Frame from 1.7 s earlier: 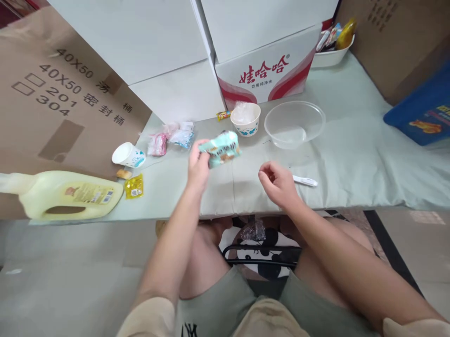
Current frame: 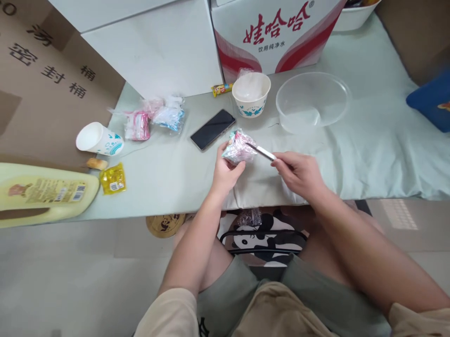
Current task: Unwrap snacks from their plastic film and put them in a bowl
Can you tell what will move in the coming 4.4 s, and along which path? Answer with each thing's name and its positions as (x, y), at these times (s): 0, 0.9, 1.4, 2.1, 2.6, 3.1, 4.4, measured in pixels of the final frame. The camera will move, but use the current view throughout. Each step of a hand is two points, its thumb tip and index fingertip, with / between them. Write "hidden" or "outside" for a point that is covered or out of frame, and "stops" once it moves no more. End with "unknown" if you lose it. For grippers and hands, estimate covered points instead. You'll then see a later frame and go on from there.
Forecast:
green and red snack packet: (239, 147) (245, 164) (254, 170) (260, 176) (254, 158) (255, 164) (312, 134)
clear plastic film: (239, 147) (245, 163) (253, 169) (253, 172) (245, 160) (244, 166) (257, 176)
white utility knife: (269, 154) (290, 153) (293, 157) stops
left hand: (251, 160)/(233, 143) (252, 170)/(241, 155) (250, 173)/(245, 167) (239, 159)/(233, 158) (209, 159)/(213, 158) (198, 165)/(198, 167) (223, 166)/(215, 157)
right hand: (274, 160)/(267, 162) (276, 160)/(270, 149) (257, 174)/(252, 156) (265, 171)/(258, 167) (307, 151)/(295, 149) (273, 190)/(269, 192) (299, 143)/(303, 128)

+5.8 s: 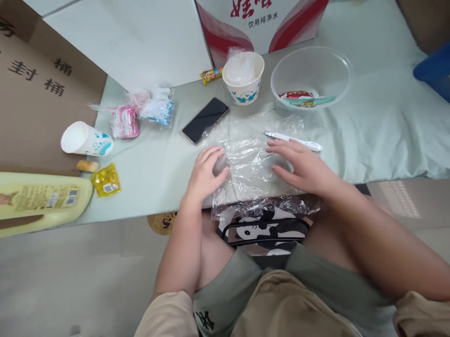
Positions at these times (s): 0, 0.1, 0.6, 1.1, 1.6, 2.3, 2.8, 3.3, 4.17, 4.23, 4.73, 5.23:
clear plastic film: (255, 168) (257, 168) (245, 173) (243, 170) (272, 222) (247, 155) (244, 176) (246, 166) (246, 168) (246, 169) (254, 148) (242, 158)
left hand: (227, 172)/(228, 158) (230, 176)/(228, 158) (212, 166)/(207, 164) (192, 145)/(191, 149) (238, 160)/(237, 159) (245, 159)/(244, 156) (226, 163)/(222, 162) (235, 170)/(224, 153) (216, 152)/(221, 159) (216, 152)/(223, 162) (227, 150)/(220, 150) (238, 156)/(242, 155)
right hand: (271, 170)/(262, 154) (279, 163)/(270, 148) (287, 149)/(284, 149) (285, 146)/(289, 140) (254, 190)/(252, 180) (262, 152)/(263, 148) (270, 157)/(276, 167) (257, 160)/(266, 130) (273, 149)/(269, 156) (272, 149)/(272, 159) (267, 146)/(277, 148) (247, 158)/(255, 149)

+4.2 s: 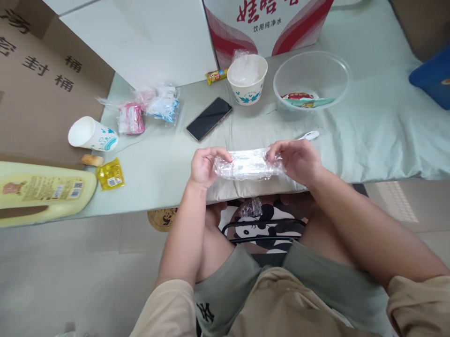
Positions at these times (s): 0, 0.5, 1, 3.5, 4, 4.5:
clear plastic film: (248, 164) (255, 144) (244, 153) hidden hidden hidden
left hand: (219, 147)/(225, 157) (230, 146)/(223, 146) (240, 151)/(244, 151) (240, 151)/(242, 155) (242, 157)/(245, 158) (241, 153)/(243, 147)
right hand: (274, 145)/(273, 155) (268, 143)/(278, 144) (249, 153)/(257, 145) unknown

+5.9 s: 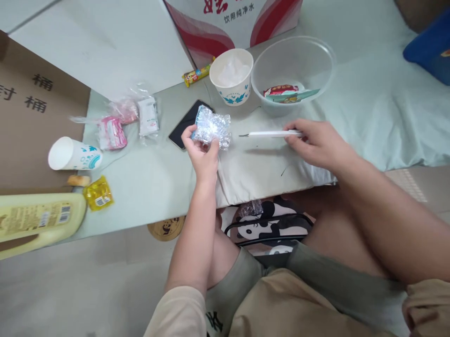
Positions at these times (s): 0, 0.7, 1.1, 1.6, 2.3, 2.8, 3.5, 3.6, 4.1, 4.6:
white utility knife: (273, 134) (253, 133) (274, 123) (274, 124) (269, 125) stops
blue snack packet: (211, 127) (231, 132) (217, 133) (223, 137) (248, 151) (249, 154) (249, 151) (248, 148) (248, 142) (250, 143)
clear plastic film: (213, 128) (234, 132) (219, 133) (222, 137) (232, 145) (231, 146) (230, 145) (232, 144) (236, 144) (238, 145)
left hand: (218, 132)/(194, 124) (242, 140)/(223, 130) (221, 138)/(206, 135) (233, 145)/(224, 138) (210, 129)/(219, 135) (208, 128)/(217, 135) (204, 133)/(198, 142) (202, 135)/(196, 142) (218, 140)/(212, 137) (223, 146)/(217, 144)
right hand: (282, 139)/(280, 137) (269, 140)/(261, 133) (287, 129)/(280, 122) (284, 130)/(284, 125) (262, 154)/(251, 140) (259, 152)/(251, 146) (278, 134)/(273, 132) (288, 129)/(282, 128) (268, 144)/(267, 125) (280, 145)/(273, 139)

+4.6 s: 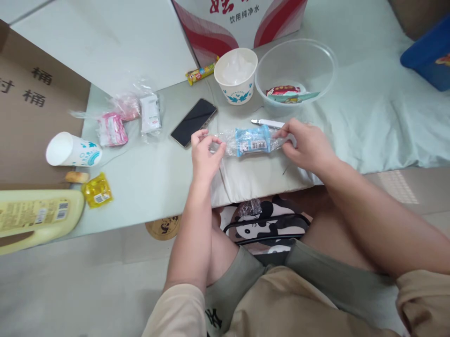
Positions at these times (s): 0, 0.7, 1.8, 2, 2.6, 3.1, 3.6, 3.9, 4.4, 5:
blue snack packet: (252, 141) (259, 153) (276, 127) (318, 79) (293, 79) stops
clear plastic film: (243, 142) (242, 158) (249, 161) (252, 163) (250, 162) (241, 154) (240, 173) (243, 174) (234, 163) (230, 155)
left hand: (226, 144)/(219, 142) (220, 152)/(220, 155) (218, 136)/(218, 144) (218, 138)/(220, 144) (219, 138)/(218, 146) (225, 151)/(206, 130) (200, 134)/(197, 146) (206, 132)/(199, 141) (196, 139)/(193, 141) (182, 143)/(181, 140)
right hand: (283, 144)/(276, 138) (279, 148)/(274, 158) (276, 138)/(271, 112) (309, 105)/(324, 71) (276, 130)/(265, 127) (263, 165)/(247, 149) (270, 165)/(260, 145) (277, 150)/(270, 132) (264, 168)/(252, 155) (276, 160)/(267, 147)

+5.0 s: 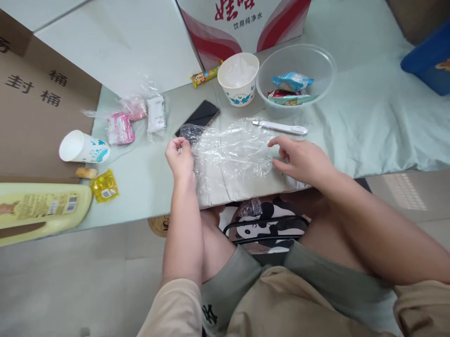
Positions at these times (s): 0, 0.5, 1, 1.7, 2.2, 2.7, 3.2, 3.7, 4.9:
left hand: (185, 143)/(184, 140) (190, 142)/(191, 139) (182, 142)/(182, 139) (178, 144)/(178, 140) (177, 144)/(178, 141) (176, 144)/(175, 141) (176, 143)/(177, 141) (176, 145)/(176, 142) (173, 145)/(172, 142)
right hand: (276, 160)/(267, 148) (263, 156)/(259, 142) (260, 160)/(259, 140) (268, 161)/(268, 135) (271, 170)/(263, 157) (276, 163)/(273, 152) (274, 165)/(267, 140) (277, 152)/(280, 140) (275, 169)/(269, 161)

